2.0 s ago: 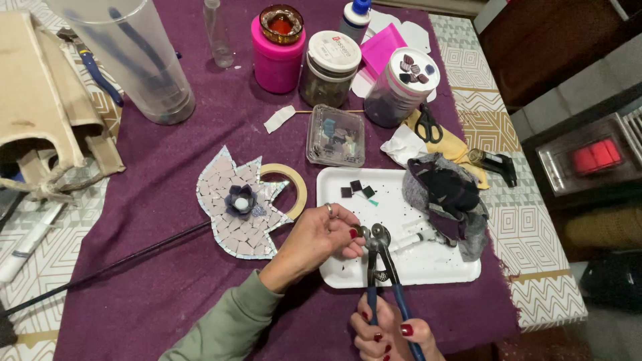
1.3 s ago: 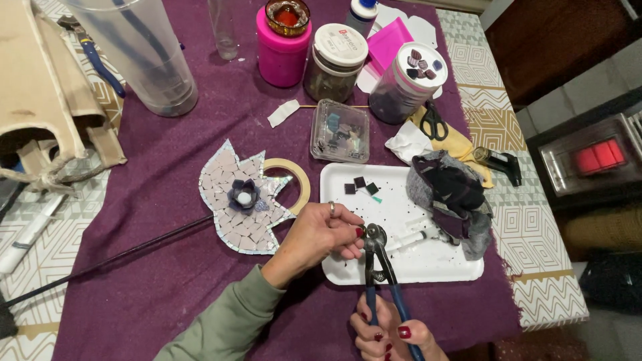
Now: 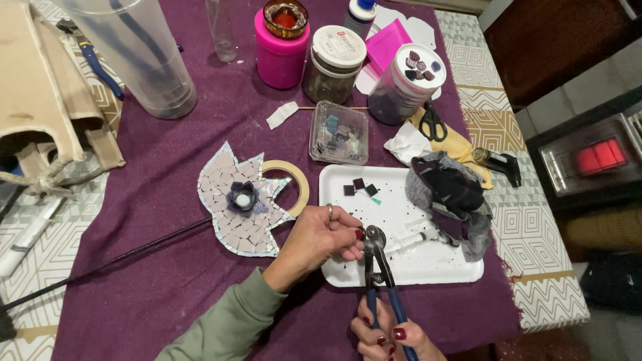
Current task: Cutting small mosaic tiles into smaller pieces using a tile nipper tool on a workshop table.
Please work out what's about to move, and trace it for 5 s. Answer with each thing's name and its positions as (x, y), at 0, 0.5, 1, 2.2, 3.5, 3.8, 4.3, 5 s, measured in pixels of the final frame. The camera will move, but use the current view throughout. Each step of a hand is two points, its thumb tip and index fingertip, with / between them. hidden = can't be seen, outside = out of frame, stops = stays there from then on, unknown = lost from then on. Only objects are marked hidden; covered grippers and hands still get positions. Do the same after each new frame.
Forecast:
left hand: (355, 235)/(360, 230) (356, 234)/(361, 229) (356, 231)/(361, 225) (355, 231)/(365, 225) (356, 233)/(363, 230) (354, 236)/(362, 229) (355, 234)/(362, 229) (351, 229)/(365, 217)
right hand: (401, 331)/(372, 320) (406, 334)/(370, 319) (393, 325)/(374, 319) (411, 333)/(370, 318) (395, 332)/(379, 325) (406, 336)/(375, 324) (401, 334)/(375, 324) (420, 329)/(378, 318)

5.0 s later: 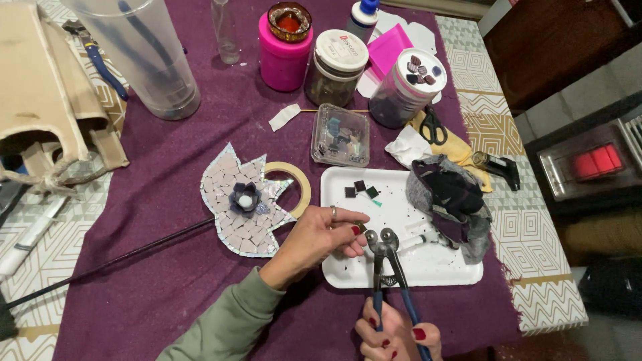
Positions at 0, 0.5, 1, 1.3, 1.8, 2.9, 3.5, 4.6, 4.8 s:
left hand: (351, 231)/(365, 220) (357, 232)/(361, 227) stops
right hand: (419, 332)/(378, 320) (419, 329)/(377, 320) (413, 335)/(372, 321) (410, 338)/(372, 323) (408, 337)/(372, 323) (401, 338)/(372, 325) (399, 337)/(372, 327) (400, 335)/(381, 328) (391, 340)/(375, 327)

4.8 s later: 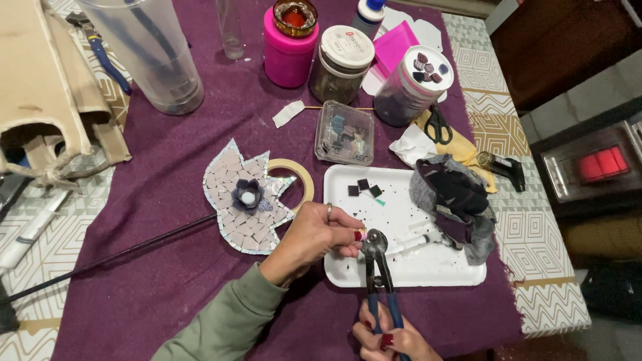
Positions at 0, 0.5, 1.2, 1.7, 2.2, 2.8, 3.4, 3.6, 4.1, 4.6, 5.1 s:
right hand: (392, 339)/(376, 326) (403, 337)/(372, 324) (400, 337)/(372, 326) (407, 336)/(372, 323) (402, 337)/(370, 323) (397, 333)/(376, 327) (406, 335)/(371, 323) (403, 335)/(372, 324) (401, 338)/(374, 326) (401, 333)/(371, 325) (396, 333)/(374, 328)

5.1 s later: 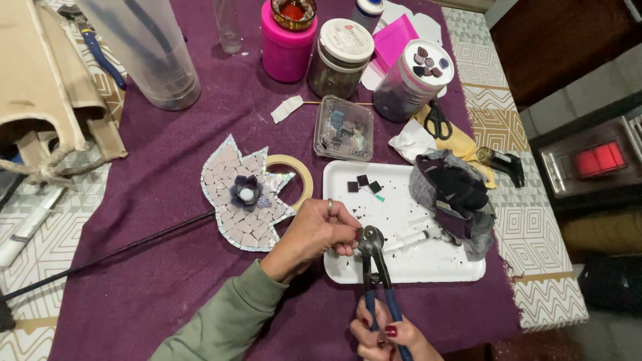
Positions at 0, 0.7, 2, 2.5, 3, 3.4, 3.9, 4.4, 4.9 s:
blue-handled tile nippers: (376, 275) (376, 276) (375, 275) (380, 270) (465, 237) (439, 216) (437, 208) (444, 215) (434, 218)
small dark rounded mosaic tile: (360, 233) (361, 235) (360, 235) (364, 230) (374, 231) (375, 239) (376, 237) (367, 224) (367, 220)
left hand: (353, 234)/(357, 230) (354, 236)/(358, 232) (354, 236)/(357, 233) (359, 235)/(360, 212) (366, 236)/(368, 211) (367, 239)/(362, 215) (367, 241)/(383, 220) (355, 219)/(369, 217) (350, 212)/(365, 214)
right hand: (394, 330)/(372, 324) (396, 335)/(371, 325) (396, 330)/(368, 322) (388, 324)/(374, 317) (407, 260)/(422, 248) (388, 239)/(403, 227) (390, 240)/(403, 226) (399, 243)/(411, 230) (416, 265)/(403, 246)

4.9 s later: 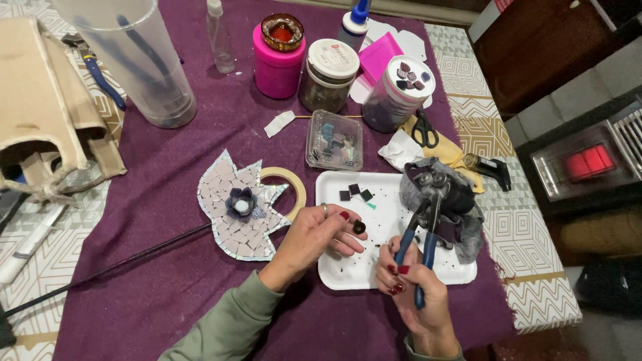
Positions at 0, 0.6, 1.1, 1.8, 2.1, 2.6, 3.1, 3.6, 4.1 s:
blue-handled tile nippers: (423, 223) (381, 269) (372, 274) (370, 275) (370, 274) (370, 275) (382, 272) (385, 273) (389, 272)
left hand: (342, 220)/(358, 222) (351, 231)/(354, 220) (347, 232)/(350, 227) (347, 231)/(350, 227) (347, 232)/(350, 227) (348, 231)/(350, 226) (350, 233)/(355, 220) (354, 230)/(360, 221) (351, 227)/(358, 218)
right hand: (407, 269)/(395, 251) (399, 325)/(369, 311) (393, 335)/(360, 318) (388, 332)/(364, 319) (377, 332)/(367, 319) (388, 336)/(362, 320) (394, 330)/(369, 314) (400, 330)/(372, 313) (403, 332)/(374, 313)

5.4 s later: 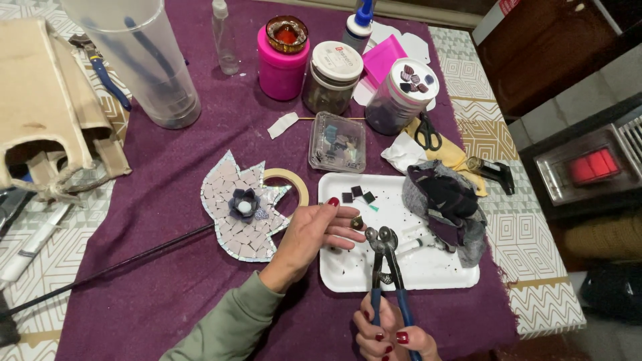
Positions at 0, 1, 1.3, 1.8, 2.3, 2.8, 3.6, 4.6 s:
blue-handled tile nippers: (387, 276) (385, 309) (397, 293) (412, 294) (424, 288) (412, 295) (385, 289) (373, 284)
small dark rounded mosaic tile: (357, 223) (390, 123) (398, 105) (444, 118) stops
dark green square mosaic tile: (368, 198) (368, 198) (368, 198) (368, 198) (372, 217) (377, 239) (370, 247) (360, 248)
left hand: (333, 201)/(356, 213) (374, 124)/(371, 124) (388, 103)/(383, 101) (362, 172)/(368, 171) (366, 224)/(367, 223) (372, 239)/(374, 232) (358, 247)/(364, 240) (351, 247)/(357, 241)
right hand: (405, 335)/(373, 315) (383, 333)/(368, 349) (424, 352)/(377, 339) (434, 357)/(391, 335) (439, 350)/(400, 324) (423, 358)/(393, 335) (400, 348)/(371, 329) (386, 335)/(373, 331)

